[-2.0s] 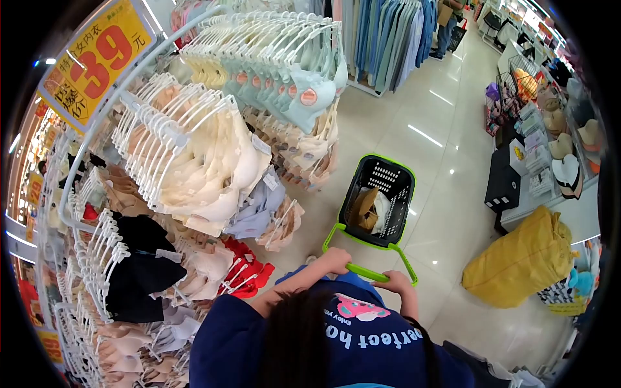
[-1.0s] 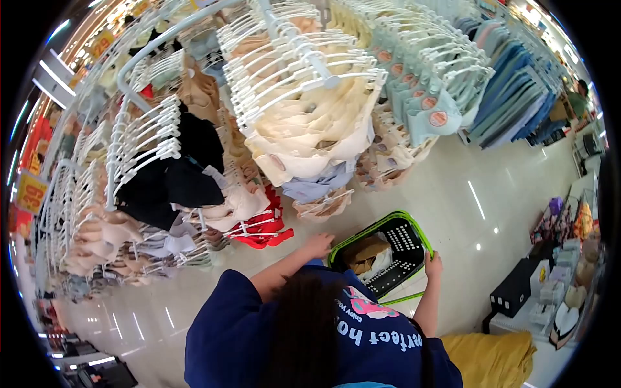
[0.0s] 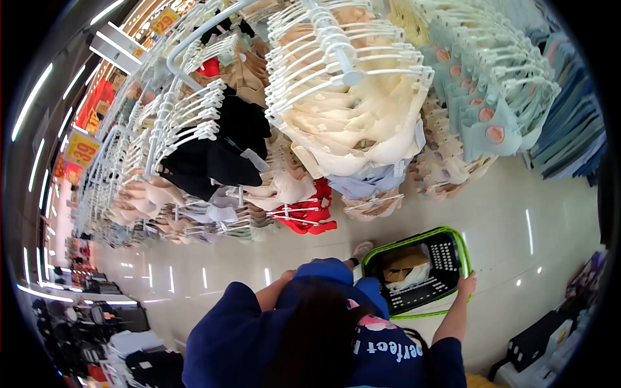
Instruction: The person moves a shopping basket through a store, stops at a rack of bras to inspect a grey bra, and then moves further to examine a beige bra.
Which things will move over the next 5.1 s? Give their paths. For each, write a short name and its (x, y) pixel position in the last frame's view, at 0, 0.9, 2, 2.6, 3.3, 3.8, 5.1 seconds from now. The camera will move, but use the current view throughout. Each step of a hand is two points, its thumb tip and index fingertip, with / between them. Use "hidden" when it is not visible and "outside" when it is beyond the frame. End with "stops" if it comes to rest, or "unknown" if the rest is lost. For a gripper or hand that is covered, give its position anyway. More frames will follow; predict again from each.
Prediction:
black shopping basket with green handle: (415, 272) (412, 274) (337, 286) (309, 308) (275, 311) (261, 310) (215, 288)
left hand: (299, 274)/(298, 274) (311, 273)/(308, 273) (252, 272)/(252, 270) (217, 301)/(218, 299) (190, 314)/(192, 314) (177, 308)/(180, 308) (133, 236)/(130, 230)
right hand: (463, 275)/(474, 271) (448, 289)/(457, 294) (279, 320)/(284, 325) (251, 326)/(260, 334) (233, 324)/(240, 331) (223, 323)/(232, 328) (155, 237)/(156, 234)

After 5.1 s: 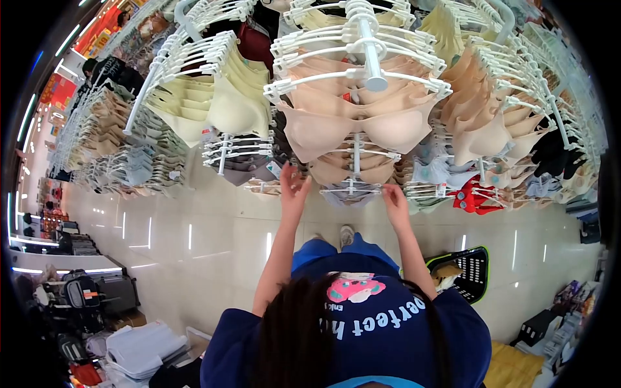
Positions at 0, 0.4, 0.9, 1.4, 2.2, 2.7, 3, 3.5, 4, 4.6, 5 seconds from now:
grey bra on white hanger: (247, 173) (247, 173) (247, 173) (247, 173) (247, 173) (247, 173) (247, 173) (247, 173) (249, 170) (271, 192) (288, 229)
beige bra on white hanger: (357, 130) (355, 130) (347, 145) (352, 154) (349, 157) (356, 142) (344, 131) stops
left hand: (309, 182)/(290, 165) (302, 157)/(297, 143) (287, 155)/(297, 151) (293, 151)/(304, 146) (293, 157)/(300, 152) (294, 176)/(295, 167) (286, 228)/(281, 217) (220, 174)/(209, 165) (223, 160)/(221, 158) (245, 193)/(240, 192) (259, 213)/(250, 190)
right hand: (384, 195)/(384, 189) (359, 190)/(363, 180) (355, 181)/(363, 169) (359, 174)/(356, 164) (363, 177)/(359, 170) (360, 185)/(358, 178) (347, 220)/(346, 219) (336, 228)/(338, 225) (316, 226)/(319, 223) (270, 203)/(270, 188) (293, 228)/(300, 228)

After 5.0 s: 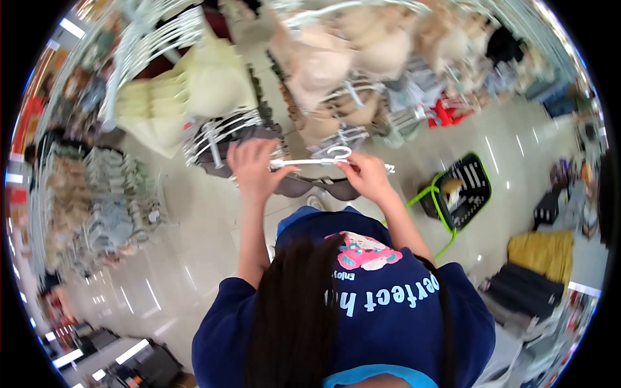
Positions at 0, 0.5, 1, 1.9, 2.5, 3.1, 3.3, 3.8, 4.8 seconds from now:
grey bra on white hanger: (318, 186) (404, 202) (413, 238) (417, 197) (355, 173) (409, 170) (407, 168) (426, 192) (446, 206)
left hand: (295, 168)/(279, 146) (353, 225)/(368, 186) (398, 245)/(398, 225) (401, 235)/(406, 227) (383, 187)/(392, 162) (354, 178)/(361, 152) (342, 151)/(348, 135) (372, 149)/(377, 142) (396, 159)/(398, 159)
right hand: (340, 166)/(346, 164) (486, 210)/(480, 209) (505, 252)/(498, 255) (510, 182)/(504, 185) (451, 99)/(459, 104) (471, 70)/(452, 65) (471, 66)/(454, 59) (501, 96)/(484, 87) (527, 119)/(512, 115)

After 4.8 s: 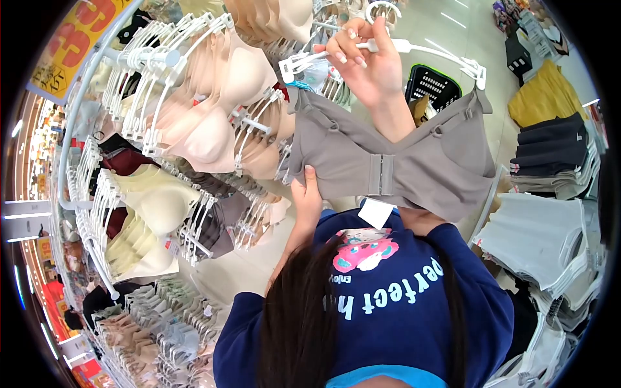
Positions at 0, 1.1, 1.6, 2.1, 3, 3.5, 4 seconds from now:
grey bra on white hanger: (388, 165) (301, 159) (285, 169) (269, 214) (250, 231) (229, 236) (224, 225)
left hand: (308, 166)/(316, 160) (323, 198)/(328, 197) (296, 183)/(307, 173) (256, 221)/(266, 208) (251, 258)/(252, 247) (249, 259)/(254, 245) (269, 263)/(276, 259)
right hand: (384, 19)/(356, 38) (321, 61)/(322, 54) (272, 77)/(272, 68) (210, 202)/(207, 197) (200, 239)/(201, 235) (201, 235)/(198, 232) (327, 189)/(321, 179)

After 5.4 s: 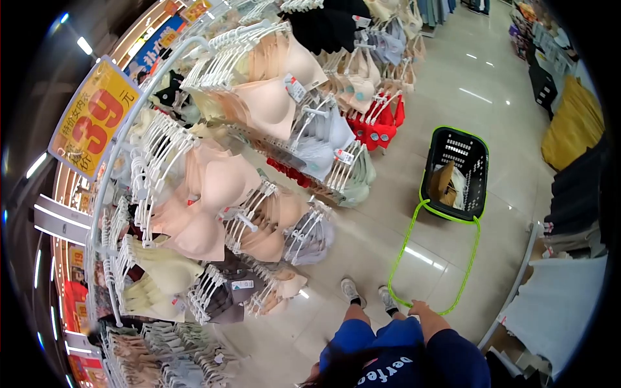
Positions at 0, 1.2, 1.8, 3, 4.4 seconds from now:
black shopping basket with green handle: (454, 175) (454, 182) (436, 184) (444, 159) (456, 108)
left hand: (324, 355)/(323, 357) (328, 340)/(327, 342) (314, 302)/(315, 303) (374, 235)/(371, 227) (428, 170)/(418, 169)
right hand: (407, 316)/(414, 301) (414, 311)/(421, 308) (381, 281)/(391, 279) (388, 247)/(394, 242) (444, 179)/(446, 179)

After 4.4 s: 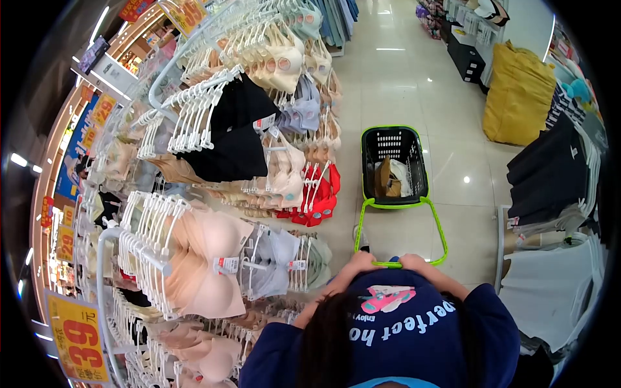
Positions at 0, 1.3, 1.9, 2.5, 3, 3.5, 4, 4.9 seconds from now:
black shopping basket with green handle: (394, 167) (374, 99) (380, 87) (386, 99) (383, 117) (364, 128) (352, 156) (328, 207)
left hand: (383, 269)/(372, 265) (376, 168)/(369, 170) (385, 146)/(377, 142) (371, 246)/(377, 251) (365, 277)/(369, 279) (370, 318)/(375, 314) (401, 328)/(405, 326) (311, 362)/(313, 364)
right hand: (400, 269)/(402, 265) (391, 177)/(395, 175) (401, 156)/(406, 154) (402, 158)/(408, 155) (398, 181)/(403, 178) (354, 207)/(357, 203) (319, 241)/(322, 237) (306, 269)/(310, 266)

